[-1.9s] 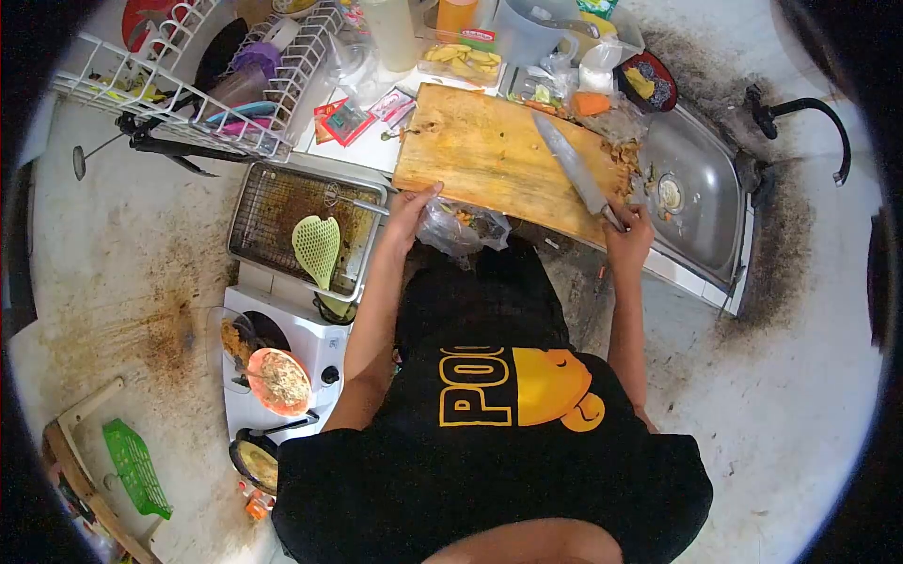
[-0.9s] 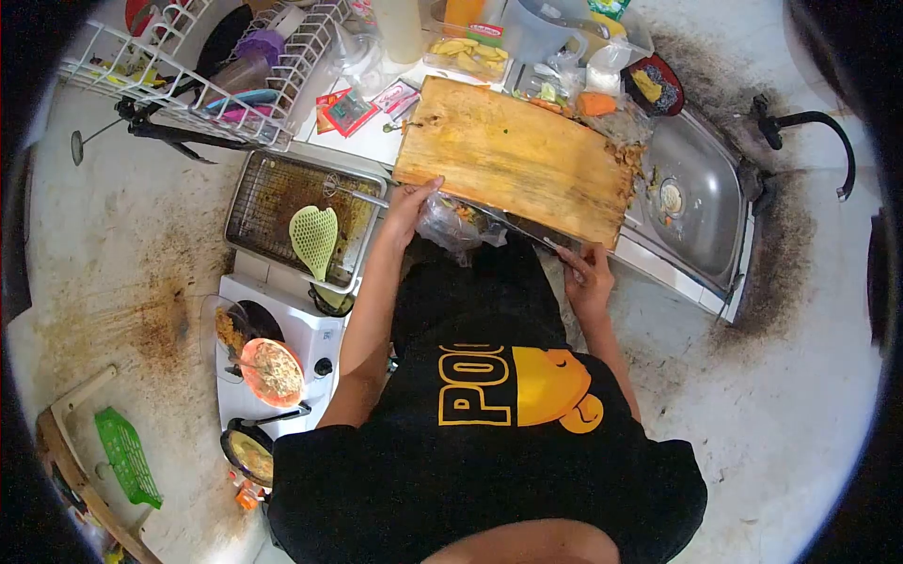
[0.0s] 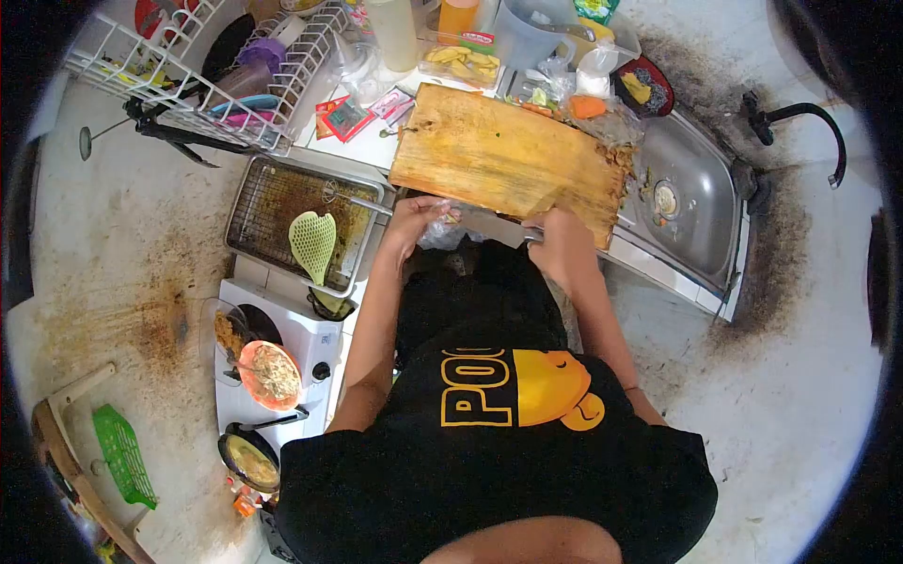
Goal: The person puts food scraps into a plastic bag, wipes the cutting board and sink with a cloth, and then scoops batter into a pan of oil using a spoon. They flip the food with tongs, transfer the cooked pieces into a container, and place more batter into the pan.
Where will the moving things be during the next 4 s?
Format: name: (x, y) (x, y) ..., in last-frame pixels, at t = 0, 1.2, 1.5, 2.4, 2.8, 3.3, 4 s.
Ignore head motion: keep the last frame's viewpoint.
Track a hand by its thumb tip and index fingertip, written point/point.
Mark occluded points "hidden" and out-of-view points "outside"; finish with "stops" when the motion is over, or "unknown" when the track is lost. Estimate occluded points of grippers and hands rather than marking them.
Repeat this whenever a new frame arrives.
clear plastic bag: (443, 228) (473, 215) (498, 180) (533, 170) (567, 160) (554, 158) (536, 156)
large steel kitchen knife: (497, 228) (531, 151) (547, 165) (547, 165) (547, 165) (547, 165) hidden
handful of vegetable scraps: (619, 159) (619, 159) (619, 159) (627, 155) (627, 146) (612, 134) (541, 151)
left hand: (449, 207)/(452, 205) (440, 185)/(445, 155) (477, 133)/(473, 102) (478, 152)/(511, 146) (520, 137)/(553, 124) (507, 135)/(534, 116) (489, 148)/(518, 107)
right hand: (539, 245)/(534, 229) (566, 190)/(572, 163) (543, 201)/(570, 170) (608, 148)/(631, 150) (627, 138)/(629, 135) (631, 130)/(617, 124) (556, 156)/(561, 148)

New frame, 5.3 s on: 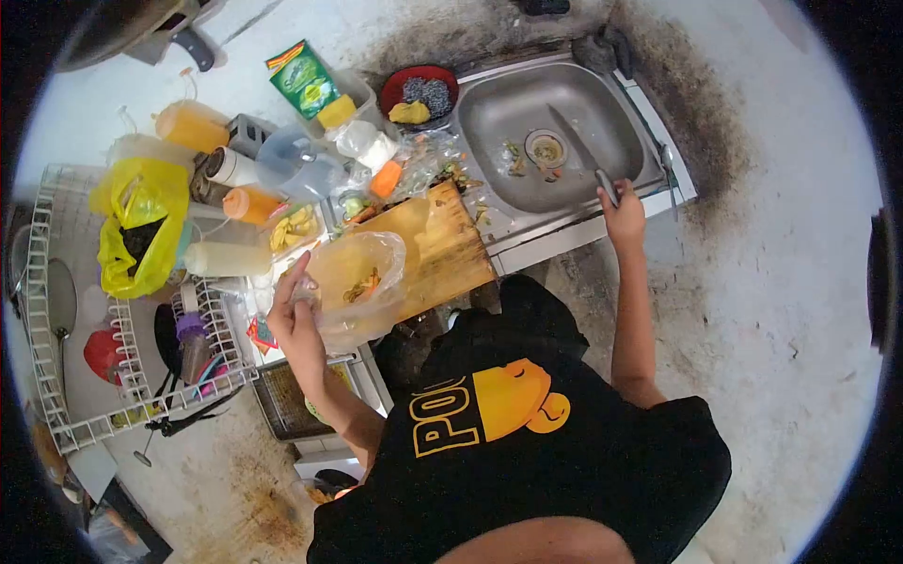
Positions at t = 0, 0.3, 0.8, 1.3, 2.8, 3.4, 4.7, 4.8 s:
clear plastic bag: (356, 286) (399, 263) (427, 258) (421, 247) (425, 198) (433, 197) (417, 227) (415, 228)
large steel kitchen knife: (584, 152) (596, 142) (569, 148) (536, 140) (677, 136) (671, 139) (661, 139) (661, 139)
left hand: (305, 308)/(304, 261) (334, 284)/(345, 241) (368, 264)/(381, 241) (366, 253)/(371, 235) (370, 211)/(380, 187) (381, 207)/(393, 184) (370, 261)/(367, 235) (369, 259)/(366, 234)
right hand: (600, 192)/(618, 182) (613, 167)/(625, 152) (607, 157)/(607, 148) (570, 140)/(568, 131) (693, 175)/(702, 171) (686, 179)/(694, 169) (521, 163)/(513, 149) (513, 157)/(512, 142)

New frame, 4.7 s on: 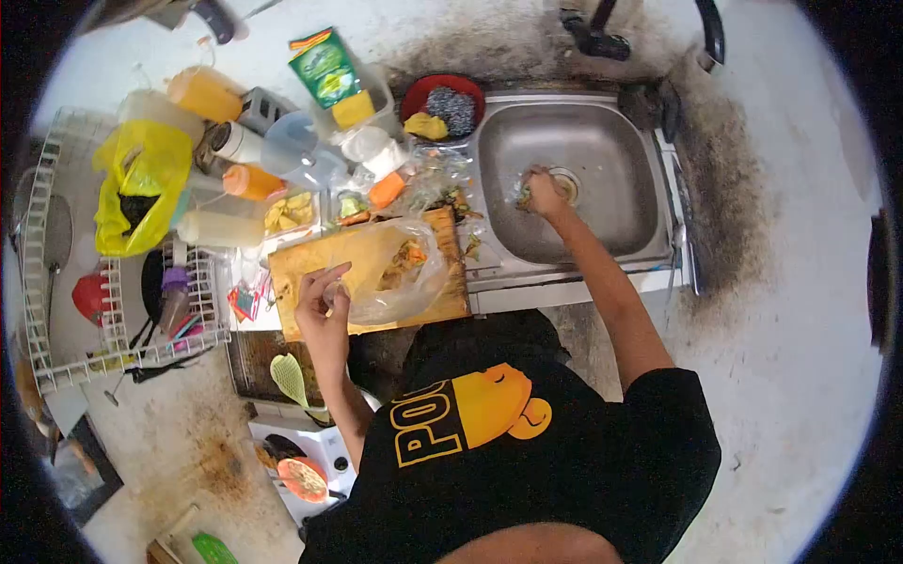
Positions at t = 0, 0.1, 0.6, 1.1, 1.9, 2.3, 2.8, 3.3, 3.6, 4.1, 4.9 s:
clear plastic bag: (395, 268) (393, 270) (319, 308) (270, 403) (291, 435) (293, 407) (286, 367) (326, 347) (333, 342) (336, 344) (339, 334)
wooden cutting board: (370, 272) (370, 272) (370, 272) (365, 269) (323, 219) (360, 216) (378, 254) (389, 294) (391, 286) (394, 287) (496, 266)
left hand: (343, 291)/(345, 266) (342, 290)/(344, 265) (278, 338)/(271, 319) (247, 425)/(240, 415) (274, 450)/(265, 442) (271, 431)/(264, 423) (261, 388)/(256, 377) (273, 330)/(288, 332) (288, 294)/(298, 315) (287, 298)/(298, 317) (287, 299)/(288, 325)
right hand: (531, 199)/(527, 183) (524, 193)/(527, 177) (434, 229)/(434, 208) (396, 334)/(355, 307) (329, 248)/(317, 227) (356, 231)/(344, 205) (383, 289)/(379, 265) (414, 316)/(392, 291) (424, 311)/(421, 282) (365, 317)/(376, 288) (516, 316)/(540, 289)

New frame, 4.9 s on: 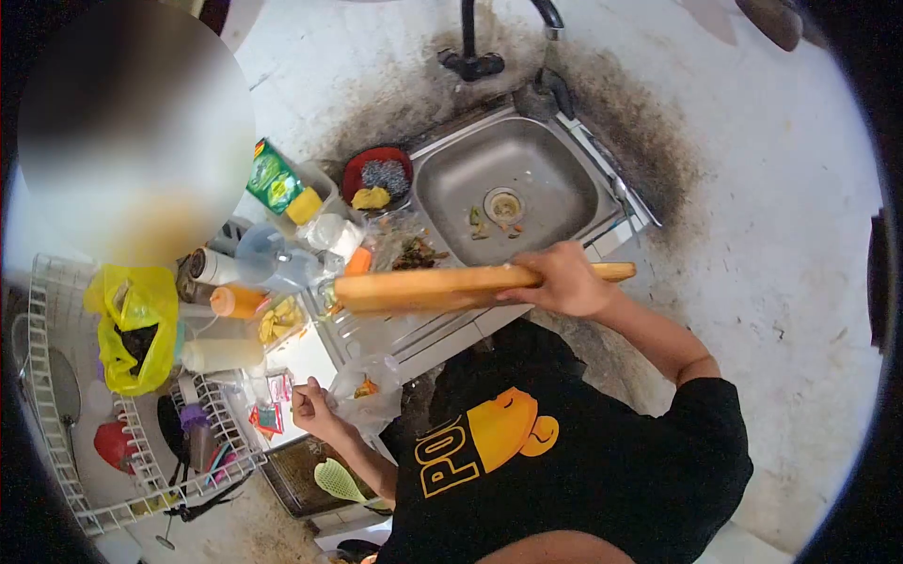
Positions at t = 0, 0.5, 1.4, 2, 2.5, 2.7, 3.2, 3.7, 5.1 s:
clear plastic bag: (367, 393) (407, 336) (440, 319) (448, 306) (440, 306) (432, 316) (401, 338) (395, 336) (387, 342)
wooden cutting board: (477, 285) (614, 198) (687, 155) (683, 153) (661, 159) (652, 151) (587, 100) (570, 105) (548, 101)
left hand: (308, 378)/(317, 403) (353, 304)/(348, 331) (390, 275)/(382, 300) (395, 265)/(389, 290) (388, 266)/(382, 292) (382, 273)/(376, 298) (346, 315)/(345, 338) (340, 326)/(341, 348) (346, 329)/(346, 345)
right hand: (508, 300)/(517, 273) (660, 247)/(661, 248) (698, 204)/(693, 211) (695, 203)/(692, 202) (681, 204)/(679, 201) (674, 194)/(670, 192) (610, 136)/(609, 135) (602, 131)/(598, 137) (572, 112)/(585, 126)

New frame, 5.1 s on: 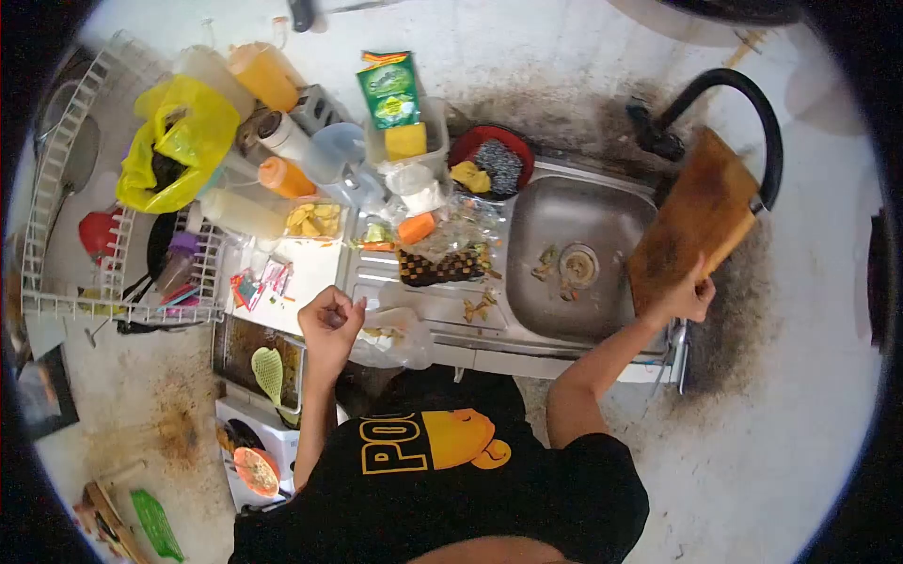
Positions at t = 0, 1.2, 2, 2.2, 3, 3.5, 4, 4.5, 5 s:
clear plastic bag: (389, 338) (417, 318) (445, 324) (443, 326) (270, 383) (307, 368) (296, 355) (267, 384) (258, 392)
wooden cutting board: (691, 226) (673, 273) (550, 347) (548, 347) (372, 329) (323, 319) (329, 324) (342, 295) (377, 272)
pink and white sachet: (275, 276) (275, 276) (275, 276) (275, 276) (275, 276) (275, 276) (258, 300) (238, 329) (238, 340)
left hand: (362, 300)/(351, 316) (417, 269)/(402, 279) (459, 252)/(483, 286) (471, 252)/(485, 285) (256, 336)/(279, 350) (276, 314)/(261, 309) (259, 292)/(259, 291) (226, 343)/(228, 339) (228, 354)/(229, 348)
right hand: (702, 255)/(700, 274) (702, 308)/(711, 332) (555, 366)/(584, 381) (538, 377)/(578, 356) (402, 366)/(409, 333) (341, 325)/(346, 288) (334, 330)/(341, 304) (357, 281)/(368, 241) (394, 247)/(404, 218)

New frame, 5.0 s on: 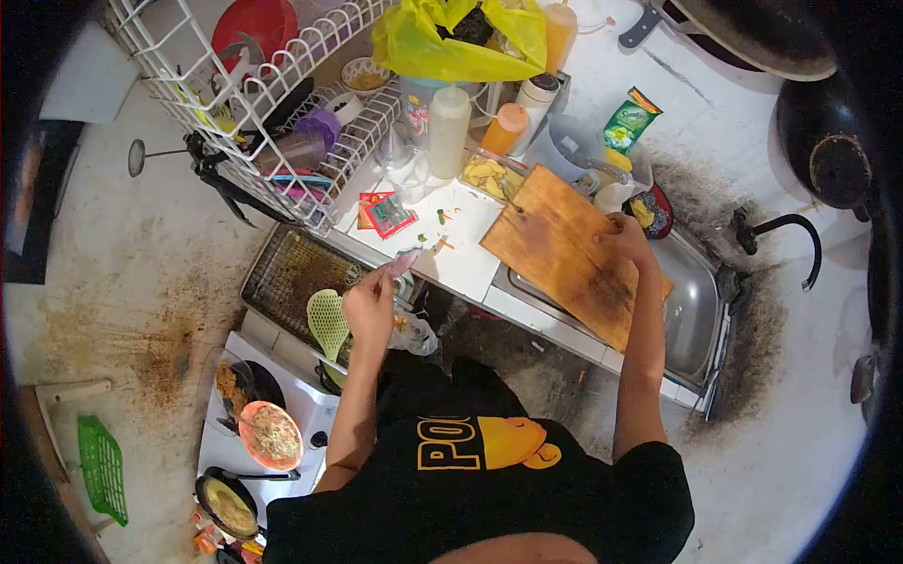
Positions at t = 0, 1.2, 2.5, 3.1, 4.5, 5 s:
clear plastic bag: (412, 334) (414, 327) (329, 253) (401, 310) (416, 306) (415, 304)
pink and white sachet: (404, 262) (420, 262) (368, 192) stops
slim kitchen knife: (601, 166) (598, 149) (492, 245) (454, 241) (449, 240) (450, 251)
left hand: (387, 274)/(382, 267) (401, 274)/(397, 265) (363, 194)/(349, 190) (394, 298)/(394, 273) (390, 302)/(409, 279) (388, 294)/(411, 276)
right hand: (598, 239)/(604, 221) (599, 143)/(609, 131) (514, 293)/(515, 275) (426, 293)/(440, 273) (472, 284)/(462, 254) (483, 297)/(468, 268)

